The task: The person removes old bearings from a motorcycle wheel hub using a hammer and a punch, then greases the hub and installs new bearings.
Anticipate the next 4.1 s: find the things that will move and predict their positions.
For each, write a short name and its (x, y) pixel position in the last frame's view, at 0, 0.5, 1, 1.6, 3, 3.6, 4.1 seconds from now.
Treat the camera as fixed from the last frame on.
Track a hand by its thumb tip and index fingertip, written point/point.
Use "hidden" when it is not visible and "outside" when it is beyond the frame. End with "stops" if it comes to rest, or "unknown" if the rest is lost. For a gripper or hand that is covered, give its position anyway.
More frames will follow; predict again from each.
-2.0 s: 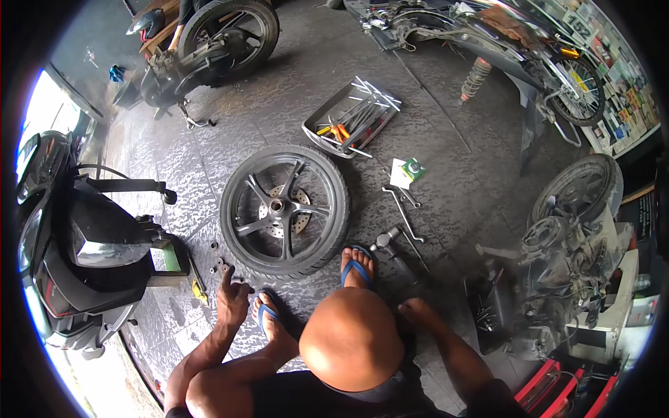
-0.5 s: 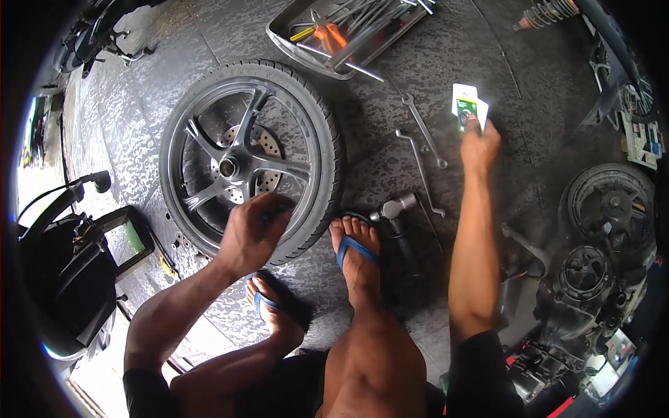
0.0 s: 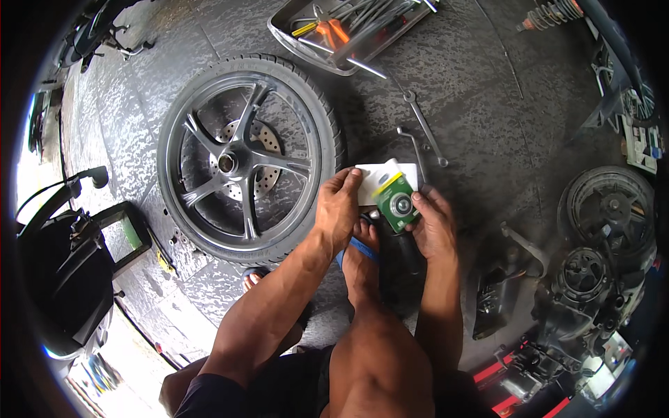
green and white bearing package: (376, 180) (381, 192) (424, 191) (413, 207) (399, 184) (407, 179) (407, 179)
green and white bearing package: (396, 199) (377, 155) stops
left hand: (357, 169)/(369, 172) (349, 182)/(360, 184) (389, 181)/(368, 173) (393, 204)/(394, 198) (387, 187)/(389, 190) (408, 236)/(386, 210) (395, 197)/(364, 174)
right hand: (417, 195)/(413, 189) (406, 194)/(398, 185) (440, 213)/(441, 209) (424, 207)/(427, 192) (381, 225)/(387, 208) (392, 221)/(385, 212) (418, 204)/(423, 192)

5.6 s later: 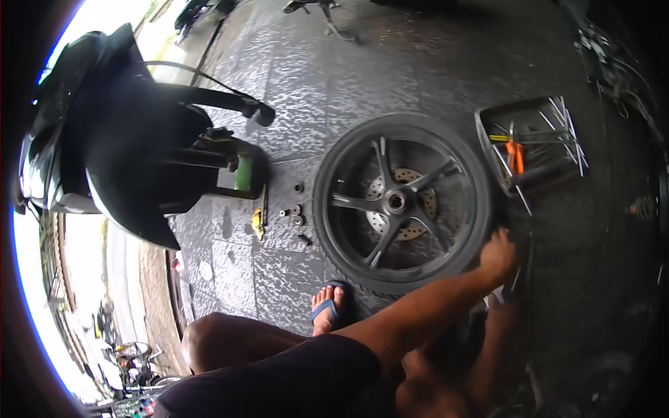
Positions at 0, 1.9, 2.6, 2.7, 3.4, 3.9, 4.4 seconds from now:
green and white bearing package: hidden (300, 266) (287, 280) (252, 253) hidden hidden hidden
left hand: (511, 253)/(507, 251) (281, 265)/(300, 271) (280, 251)/(292, 261) (239, 248)/(245, 251) (260, 267)/(278, 259) (292, 282)/(270, 264) (288, 271)/(269, 264)
right hand: (492, 296)/(510, 292) (306, 269)/(316, 261) (275, 280)/(276, 273) (243, 295)/(246, 292) (270, 286)/(272, 283) (306, 268)/(299, 272) (332, 266)/(335, 257)

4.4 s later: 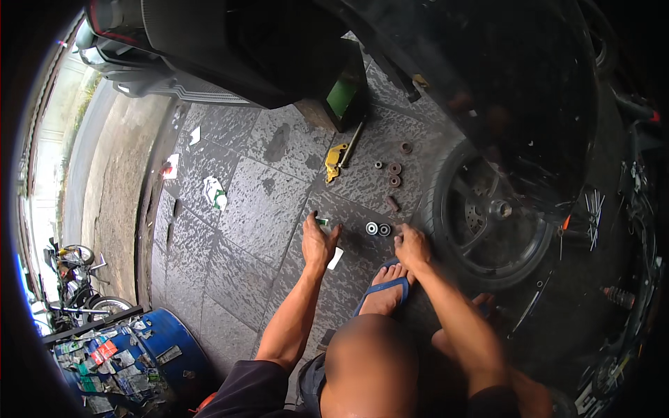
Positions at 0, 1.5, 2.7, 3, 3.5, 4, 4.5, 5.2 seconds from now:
small blue grease tub: hidden hidden hidden hidden hidden (551, 352) (512, 249) (507, 353)
blue grease tub lid: hidden hidden hidden hidden hidden hidden (521, 293) outside
left hand: (339, 227)/(313, 212) outside outside outside/(152, 416) unknown
right hand: (396, 237)/(398, 228) (336, 224)/(334, 194) unknown

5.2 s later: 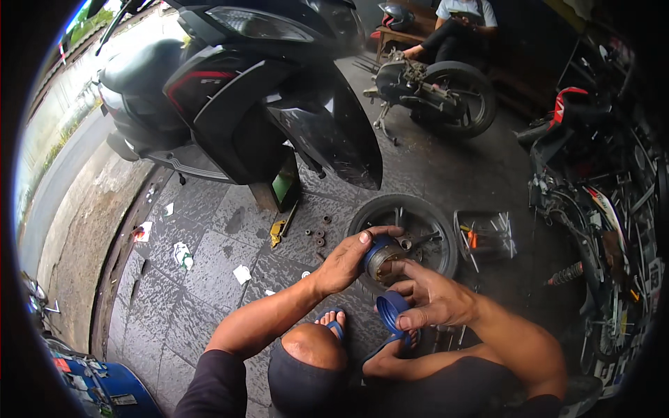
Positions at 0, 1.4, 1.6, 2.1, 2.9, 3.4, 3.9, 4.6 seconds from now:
small blue grease tub: (384, 259) (283, 313) (281, 317) (283, 303) stops
blue grease tub lid: (393, 312) (282, 311) (280, 315) (282, 303) stops
left hand: (365, 230)/(398, 230) (284, 321)/(277, 319) (274, 324)/(270, 320) (271, 323)/(262, 315) (274, 314)/(266, 304) stops
right hand: (399, 326)/(382, 269) (384, 273)/(381, 263) (424, 257)/(419, 249) (412, 261)/(407, 255) (419, 256)/(408, 249) (410, 247)/(406, 239) (411, 247)/(407, 242) (407, 254)/(403, 254)

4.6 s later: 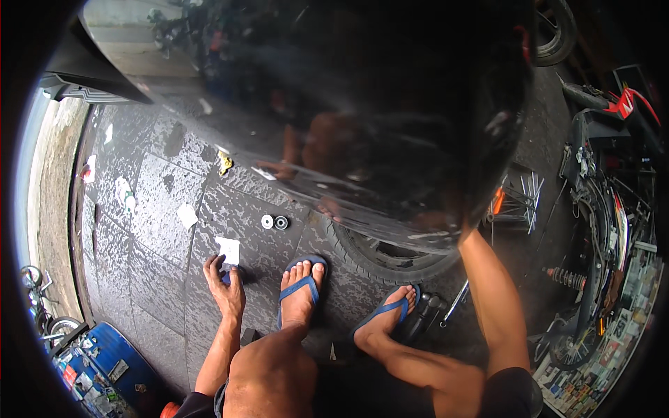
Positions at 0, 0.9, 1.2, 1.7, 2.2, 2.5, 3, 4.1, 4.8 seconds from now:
motorcycle wheel with brake disc: (395, 259) (395, 259) (395, 259) (395, 259) (395, 259) (395, 259) (395, 259) (447, 238) (448, 242)
right hand: (417, 210)/(410, 204) (409, 251)/(397, 238) (412, 248)/(406, 238) (401, 251)/(391, 241) (418, 228)/(414, 212) (426, 215)/(423, 200) (420, 213)/(411, 197) (455, 305)/(466, 284) (420, 270)/(432, 248)

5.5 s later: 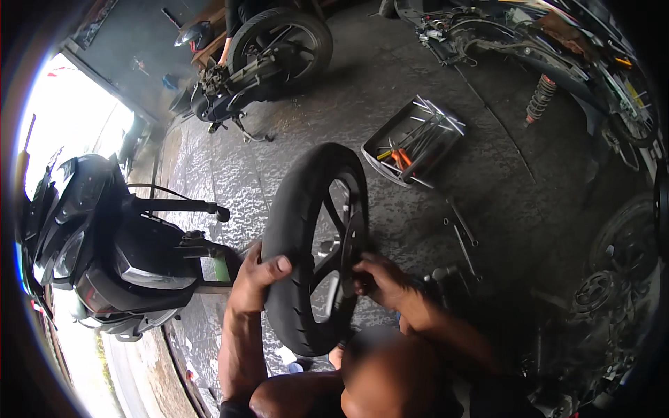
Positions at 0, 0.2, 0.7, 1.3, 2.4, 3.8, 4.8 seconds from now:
motorcycle wheel with brake disc: (316, 249) (337, 213) (338, 237) stops
new steel wheel bearing: (290, 316) (290, 316) (290, 316) (290, 316) (291, 312) (341, 231) (342, 234)
black-handled hammer: (442, 280) (442, 280) (442, 280) (442, 280) (442, 280) (464, 275) (353, 231)
left hand: (284, 253)/(295, 234) (345, 256)/(322, 213) (384, 294)/(379, 258) (322, 317)/(320, 313) (299, 312)/(290, 310) (349, 237)/(338, 227) (303, 290)/(302, 294)
right hand: (357, 260)/(350, 256) (352, 236)/(343, 234) (459, 277)/(450, 265) (391, 232)/(387, 216) (383, 223)/(384, 213) (467, 290)/(485, 271) (367, 248)/(382, 240)

